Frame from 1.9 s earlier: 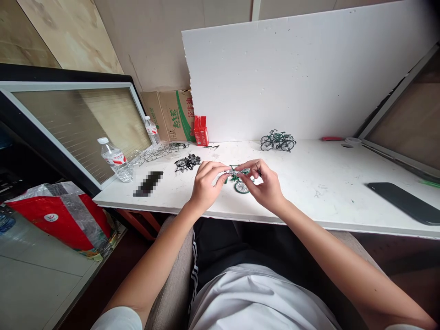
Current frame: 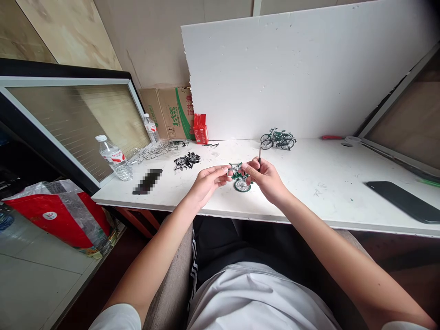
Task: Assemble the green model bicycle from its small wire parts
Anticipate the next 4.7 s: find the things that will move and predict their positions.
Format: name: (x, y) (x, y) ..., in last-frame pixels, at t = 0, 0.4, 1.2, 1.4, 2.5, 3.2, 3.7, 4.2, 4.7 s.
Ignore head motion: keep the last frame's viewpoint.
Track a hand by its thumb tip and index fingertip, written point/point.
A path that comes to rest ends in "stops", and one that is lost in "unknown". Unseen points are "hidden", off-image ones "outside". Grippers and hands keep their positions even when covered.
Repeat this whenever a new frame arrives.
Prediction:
small black screwdriver: (260, 154) (260, 154) (259, 155) (258, 155) (255, 161) (252, 160) (255, 158) (268, 159) (269, 165)
small black and silver bicycle part: (230, 171) (230, 171) (229, 172) (229, 172) (232, 173) (230, 172) (221, 166) (215, 169) (215, 171)
left hand: (229, 169)/(231, 168) (229, 169)/(231, 169) (228, 169)/(230, 168) (228, 169)/(230, 168) (231, 171)/(231, 171) (233, 174)/(233, 172) (223, 169)/(223, 168) (215, 170)/(217, 170) (215, 172)/(214, 170)
right hand: (243, 165)/(257, 170) (242, 165)/(258, 169) (243, 165)/(257, 171) (242, 166)/(256, 170) (234, 178)/(254, 175) (255, 162)/(242, 174) (258, 159)/(245, 172) (263, 153)/(264, 161) unknown

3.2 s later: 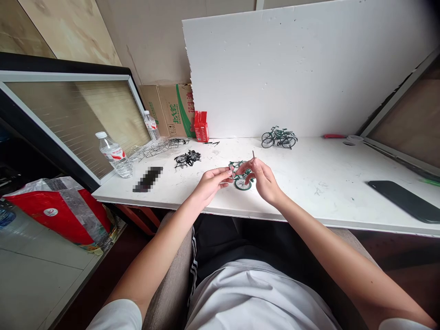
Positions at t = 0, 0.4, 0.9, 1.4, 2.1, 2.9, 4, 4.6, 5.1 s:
small black screwdriver: (254, 158) (257, 156) (270, 157) (270, 163) (270, 168) hidden (268, 173) stops
small black and silver bicycle part: (231, 171) (222, 164) (216, 167) (216, 169) (217, 169) (213, 170) (215, 171) stops
left hand: (234, 172)/(234, 170) (224, 167)/(224, 166) (216, 168)/(218, 168) (215, 170)/(215, 168) (220, 174)/(217, 169) (221, 173)/(218, 172) (220, 171)/(221, 175) (222, 172)/(221, 177) (223, 174)/(221, 177)
right hand: (256, 160)/(243, 172) (259, 157)/(246, 171) (265, 151)/(265, 159) unknown

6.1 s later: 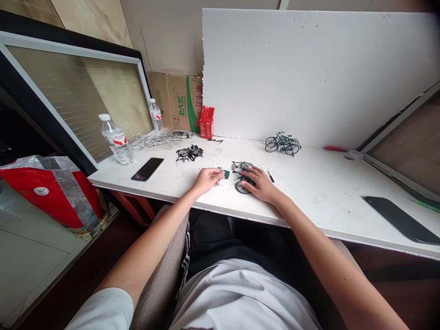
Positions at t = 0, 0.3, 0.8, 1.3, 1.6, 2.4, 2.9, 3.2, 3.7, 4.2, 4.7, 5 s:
green model bicycle frame: (240, 168) (240, 168) (240, 168) (240, 168) (240, 168) (240, 168) (240, 168) (240, 168) (240, 168) (241, 169) (234, 171) (229, 171)
left hand: (226, 173)/(223, 176) (226, 173)/(224, 175) (229, 178)/(226, 176) (229, 178)/(226, 176) (229, 177)/(226, 175) (229, 177)/(225, 175) (228, 177)/(225, 175) (229, 177)/(226, 175) (229, 176)/(225, 176) (223, 176)/(220, 176) (226, 167)/(226, 167) (236, 176)/(227, 168)
right hand: (242, 183)/(240, 174) (244, 180)/(242, 175) (251, 174)/(249, 173) (249, 175)/(246, 173) (254, 172)/(252, 173) (249, 178)/(247, 175) (247, 179)/(247, 178) (248, 176)/(248, 172) (244, 178)/(244, 172) (254, 171)/(249, 171) (247, 176)/(241, 176) (252, 174)/(246, 173)

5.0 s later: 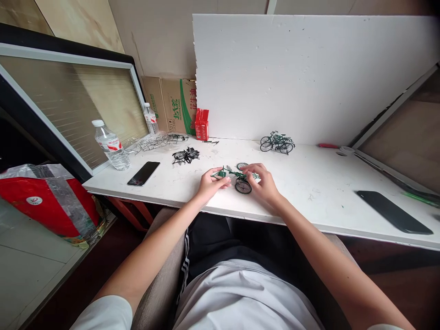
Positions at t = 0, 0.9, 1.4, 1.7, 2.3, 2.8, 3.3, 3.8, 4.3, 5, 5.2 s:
green model bicycle frame: (225, 172) (221, 172) (221, 172) (221, 174) (227, 183) (227, 183) (230, 185) (227, 179) (224, 174) stops
left hand: (232, 177)/(223, 169) (229, 175)/(222, 169) (228, 174)/(220, 175) (231, 177)/(223, 175) (240, 188)/(236, 184) (237, 182)/(235, 186) (241, 190)/(235, 194) (237, 185)/(235, 180) (235, 183)/(234, 180) (234, 178)/(230, 180) (237, 185)/(230, 180)
right hand: (248, 174)/(242, 173) (254, 170)/(253, 171) (248, 177)/(247, 176) (248, 178)/(248, 177) (240, 184)/(243, 183) (238, 184)/(237, 185) (237, 180)/(235, 186) (241, 177)/(241, 181) stops

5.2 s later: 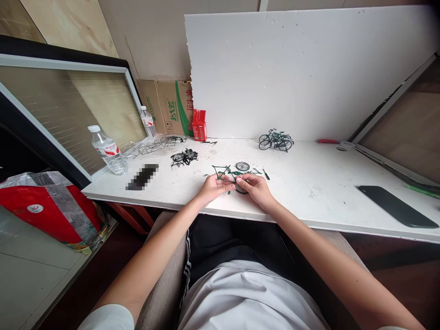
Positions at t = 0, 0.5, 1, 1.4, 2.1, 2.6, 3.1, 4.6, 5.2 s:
green model bicycle frame: (223, 173) (202, 163) (193, 163) (195, 161) (203, 164) (205, 165) (206, 165) (208, 165) (210, 167)
left hand: (235, 186)/(228, 180) (216, 167)/(207, 165) (206, 164)/(198, 164) (207, 164)/(199, 163) (215, 168)/(208, 167) (216, 171)/(211, 169) (217, 171)/(211, 169) (218, 172)/(211, 170) (222, 174)/(214, 171)
right hand: (237, 179)/(236, 182) (232, 181)/(229, 177) (211, 181)/(209, 180) (215, 180)/(213, 181) (225, 187)/(220, 188) (225, 185)/(222, 182) (251, 175)/(243, 176) (242, 179)/(242, 178) (240, 179)/(239, 179)

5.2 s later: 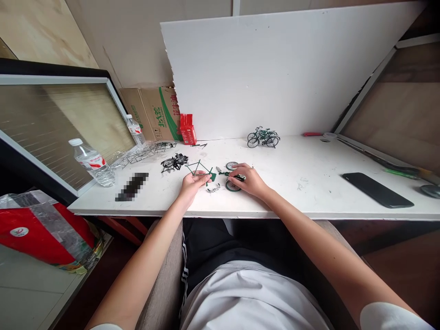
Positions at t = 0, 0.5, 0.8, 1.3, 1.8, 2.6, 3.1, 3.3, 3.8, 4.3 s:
green model bicycle frame: (199, 170) (207, 175) (210, 176) (210, 177) (208, 176) (211, 177) (213, 175) (215, 174) (211, 176) (211, 173)
left hand: (211, 175)/(204, 173) (220, 183)/(213, 180) (221, 185)/(214, 181) (222, 186)/(216, 178) (221, 188)/(215, 181) (223, 189)/(217, 180) (224, 187)/(217, 176) (224, 185)/(219, 177) (216, 178)/(216, 179) (225, 183)/(212, 180)

